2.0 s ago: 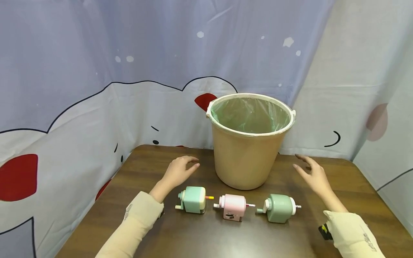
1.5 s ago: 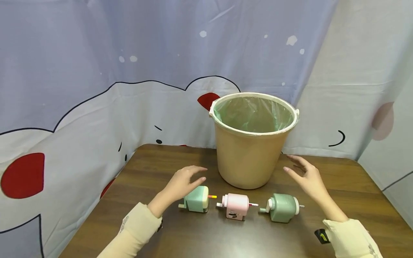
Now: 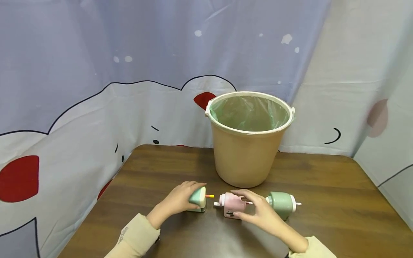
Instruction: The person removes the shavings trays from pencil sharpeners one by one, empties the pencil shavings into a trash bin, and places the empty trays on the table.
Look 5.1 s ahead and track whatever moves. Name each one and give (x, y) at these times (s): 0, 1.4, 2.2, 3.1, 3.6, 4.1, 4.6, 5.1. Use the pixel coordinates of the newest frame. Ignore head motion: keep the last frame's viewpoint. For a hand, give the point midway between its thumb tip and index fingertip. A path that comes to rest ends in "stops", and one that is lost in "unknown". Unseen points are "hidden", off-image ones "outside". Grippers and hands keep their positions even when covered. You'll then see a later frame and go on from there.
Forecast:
mint green and cream pencil sharpener: (196, 199) (193, 200) (210, 195) (219, 204) (217, 204) (218, 206) stops
left hand: (201, 194) (197, 196) (212, 194) (222, 203) (220, 203) (221, 205) stops

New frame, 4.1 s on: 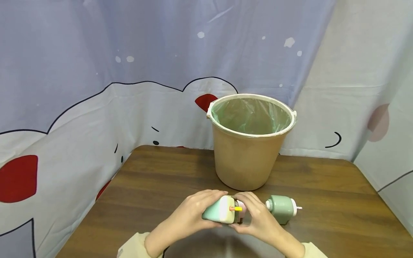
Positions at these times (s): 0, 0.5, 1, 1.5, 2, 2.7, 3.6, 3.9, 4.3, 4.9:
mint green and cream pencil sharpener: (219, 209) (221, 212) (220, 211) (217, 212) (212, 211) (202, 208) (189, 198) stops
clear green shavings tray: (236, 213) (237, 216) (236, 215) (234, 214) (231, 214) (229, 210) (238, 205) (241, 205) (243, 203) (247, 200)
left hand: (222, 208) (223, 211) (222, 210) (219, 210) (214, 209) (204, 206) (192, 196) (190, 196) (191, 193) (191, 193)
right hand: (227, 209) (229, 210) (228, 209) (227, 210) (227, 210) (231, 207) (242, 204) (245, 203) (247, 202) (251, 200)

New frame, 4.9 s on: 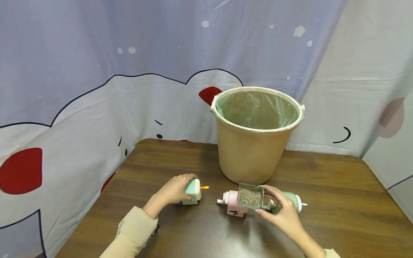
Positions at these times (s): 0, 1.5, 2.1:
left hand: (194, 188) (205, 156) (213, 101)

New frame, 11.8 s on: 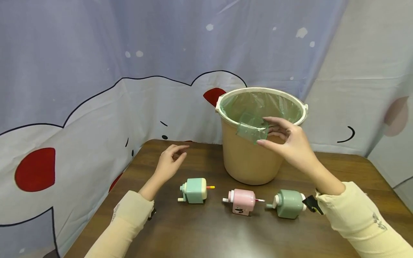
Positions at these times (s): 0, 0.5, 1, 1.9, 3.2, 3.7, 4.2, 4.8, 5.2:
clear green shavings tray: (252, 127) (224, 166) (206, 193) (192, 219) (194, 223) stops
left hand: (187, 150) (184, 161) (179, 170) (180, 176) (182, 176) (185, 174) (206, 177) (239, 178) (249, 189)
right hand: (257, 130) (227, 166) (208, 191) (193, 215) (204, 214) (229, 211) (256, 195) (280, 187) (285, 185)

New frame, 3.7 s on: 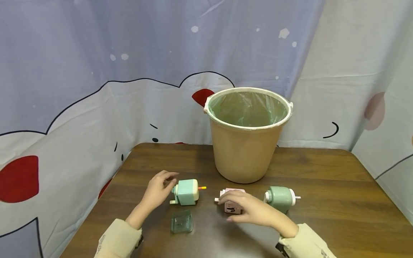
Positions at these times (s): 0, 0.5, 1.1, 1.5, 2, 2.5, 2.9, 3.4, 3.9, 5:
pink pencil sharpener: (233, 201) (233, 201) (233, 201) (233, 201) (236, 201) (236, 200) (234, 197) (227, 189) (222, 190) (224, 198)
left hand: (176, 176) (197, 178) (230, 177) (240, 188) (239, 195) (235, 199) (234, 197) (228, 187) (225, 189) (230, 200)
right hand: (220, 210) (246, 193) (269, 184) (274, 181) (271, 182) (269, 183) (267, 184) (265, 183) (248, 189) (233, 199)

